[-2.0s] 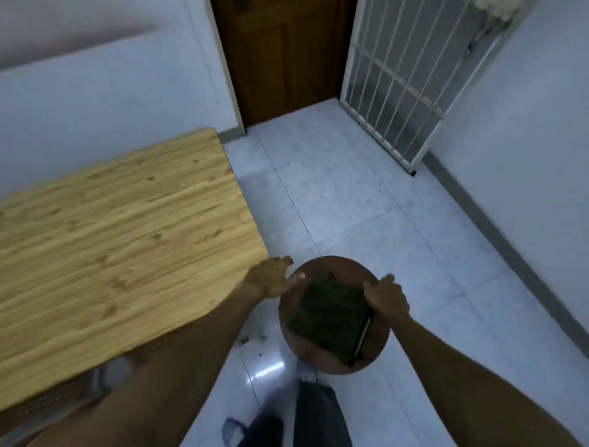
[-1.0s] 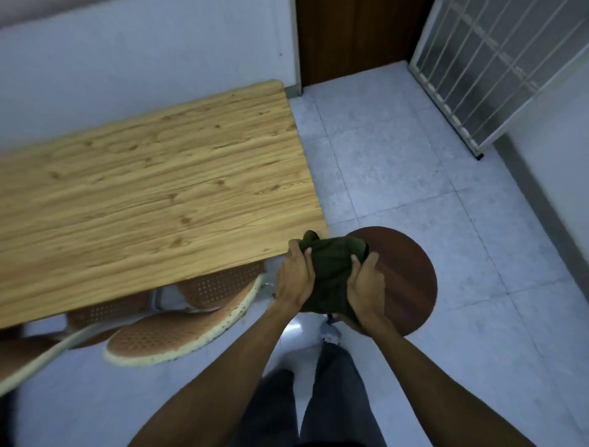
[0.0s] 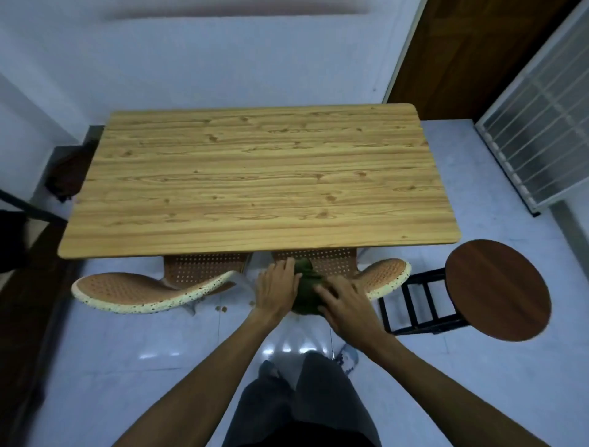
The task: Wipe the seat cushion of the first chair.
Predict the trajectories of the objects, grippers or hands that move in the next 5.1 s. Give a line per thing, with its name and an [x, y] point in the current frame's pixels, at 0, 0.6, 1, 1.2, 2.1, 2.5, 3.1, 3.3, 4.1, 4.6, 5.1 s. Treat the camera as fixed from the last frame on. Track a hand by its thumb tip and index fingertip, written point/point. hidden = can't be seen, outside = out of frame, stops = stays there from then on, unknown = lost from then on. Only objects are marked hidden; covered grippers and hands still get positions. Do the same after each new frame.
dark green rag: [306, 287] [285, 279] [271, 283] [351, 295] [277, 281] [359, 296] [397, 271] [401, 260] [379, 276] [389, 256] [371, 283]
left hand: [298, 273]/[294, 271] [262, 241]/[256, 232] [264, 236]/[256, 246] [262, 245]/[258, 242] [260, 248]/[258, 239] [286, 262]/[276, 256] [340, 303]/[317, 283] [338, 303]/[316, 281] [339, 303]/[315, 275] [340, 304]/[313, 276] [338, 290]/[319, 281]
right hand: [323, 307]/[319, 285] [265, 295]/[272, 286] [267, 297]/[258, 275] [364, 309]/[337, 282] [256, 296]/[260, 286] [367, 313]/[349, 288] [403, 256]/[401, 249] [388, 252]/[386, 259] [363, 289]/[357, 278] [397, 249]/[389, 249] [357, 294]/[346, 290]

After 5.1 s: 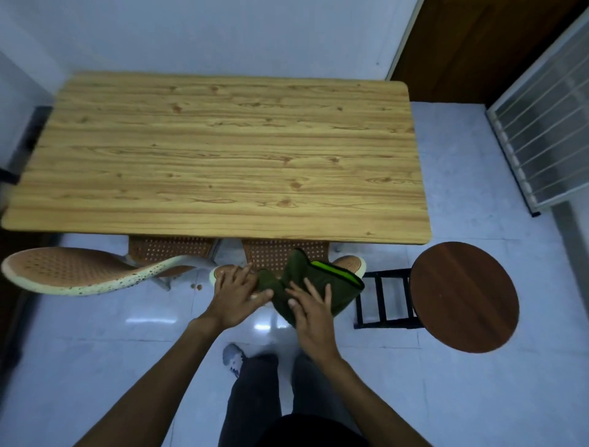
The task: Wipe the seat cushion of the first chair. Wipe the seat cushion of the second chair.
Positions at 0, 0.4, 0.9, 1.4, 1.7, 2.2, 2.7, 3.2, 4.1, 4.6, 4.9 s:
dark green rag: [310, 286] [282, 304] [212, 296] [49, 292] [19, 281] [18, 259] [61, 248] [29, 276] [20, 247] [47, 284] [84, 286]
left hand: [271, 290]/[263, 276] [283, 286]/[274, 276] [191, 269]/[196, 264] [23, 270]/[29, 261] outside/[4, 253] [6, 239]/[21, 231] outside/[19, 209] outside/[14, 212] [3, 225]/[27, 214] outside/[19, 229] outside/[26, 265]
right hand: [292, 297]/[284, 290] [303, 294]/[318, 280] [238, 288]/[251, 288] [68, 267]/[86, 268] [30, 263]/[56, 260] [15, 290]/outside [24, 257]/[48, 246] [38, 292]/[52, 271] [3, 257]/[24, 249] [62, 301]/[64, 277] [107, 292]/[106, 276]

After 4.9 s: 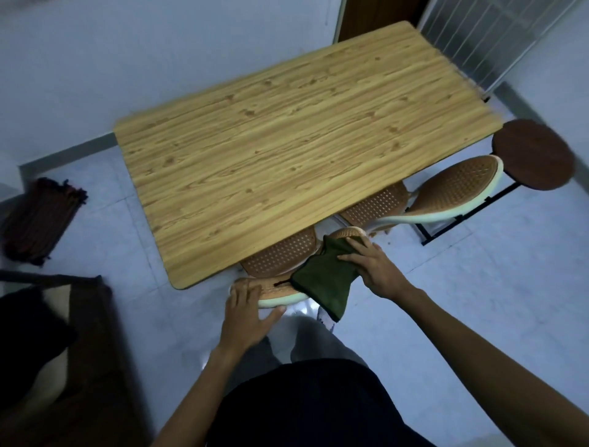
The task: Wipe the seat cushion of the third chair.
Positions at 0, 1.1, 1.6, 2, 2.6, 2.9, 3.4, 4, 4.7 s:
dark green rag: [328, 276] [336, 233] [318, 266] [344, 242] [292, 286] [287, 269] [302, 277] [323, 267] [329, 273]
left hand: [283, 306]/[263, 291] [305, 293]/[257, 281] [306, 295]/[256, 281] [306, 294]/[254, 280] [303, 302]/[251, 278] [303, 295]/[253, 279] [301, 295]/[252, 277] [305, 295]/[250, 278] [324, 260]/[303, 265]
right hand: [358, 265]/[341, 258] [343, 222]/[342, 226] [308, 288]/[311, 269] [344, 233]/[346, 237] [291, 282]/[278, 282] [288, 269]/[291, 269] [288, 285]/[280, 274] [317, 279]/[303, 265] [347, 259]/[366, 240]

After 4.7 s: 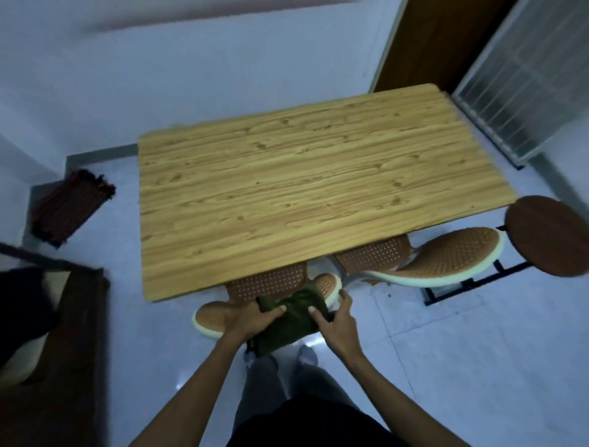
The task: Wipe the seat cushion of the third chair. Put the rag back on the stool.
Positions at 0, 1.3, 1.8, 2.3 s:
dark green rag: [290, 319] outside [588, 246] [560, 233]
left hand: [286, 305]/[268, 304] outside/[582, 297] [587, 221]/[570, 219] [554, 217]/[540, 211]
right hand: [309, 309]/[338, 292] outside outside [578, 237]/[581, 242]

